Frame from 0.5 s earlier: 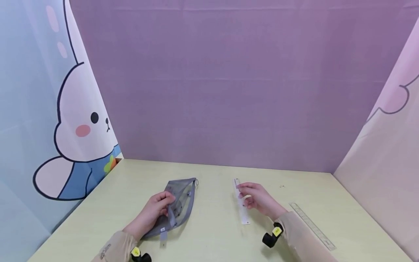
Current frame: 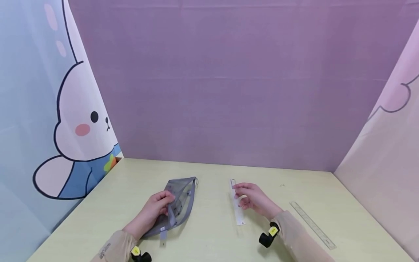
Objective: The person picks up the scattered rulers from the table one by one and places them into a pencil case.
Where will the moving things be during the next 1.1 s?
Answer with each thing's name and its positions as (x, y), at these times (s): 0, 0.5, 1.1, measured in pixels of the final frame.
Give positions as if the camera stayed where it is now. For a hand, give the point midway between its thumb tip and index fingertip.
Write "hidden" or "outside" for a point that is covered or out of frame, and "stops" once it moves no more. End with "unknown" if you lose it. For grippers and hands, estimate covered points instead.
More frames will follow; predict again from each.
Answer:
clear ruler with dark end marks: (237, 202) (231, 201) (221, 203)
right hand: (233, 191) (227, 190) (219, 192)

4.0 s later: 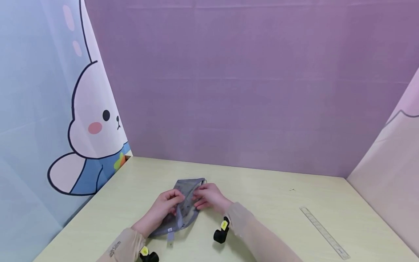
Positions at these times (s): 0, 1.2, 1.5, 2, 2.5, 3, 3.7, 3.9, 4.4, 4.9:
clear plastic ruler: (324, 232) (324, 232) (324, 232) (324, 232) (324, 232) (318, 230) (308, 224) stops
right hand: (192, 193) (196, 197) (221, 196) (279, 196) (311, 212) (305, 214) (303, 207) (304, 211) stops

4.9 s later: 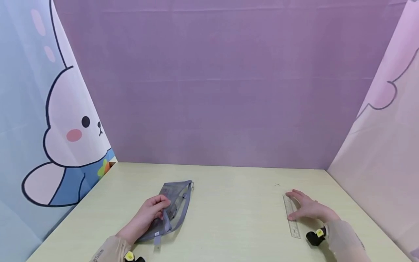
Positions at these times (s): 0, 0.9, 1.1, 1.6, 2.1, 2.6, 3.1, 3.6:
clear plastic ruler: (291, 215) (291, 215) (291, 215) (290, 214) (290, 214) (292, 206) (292, 206) (286, 205)
right hand: (286, 206) (287, 204) (287, 204) (286, 204) (285, 200) (284, 198) (286, 194) (284, 195)

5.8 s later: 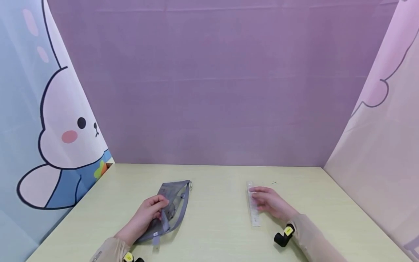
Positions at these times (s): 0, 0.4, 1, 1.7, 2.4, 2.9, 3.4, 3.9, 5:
clear plastic ruler: (253, 204) (245, 204) (227, 204) (209, 205) (194, 207) (185, 204) hidden hidden hidden
right hand: (249, 195) (241, 195) (223, 194) (205, 197) (192, 201) (185, 198) (181, 197) (179, 200) (188, 200)

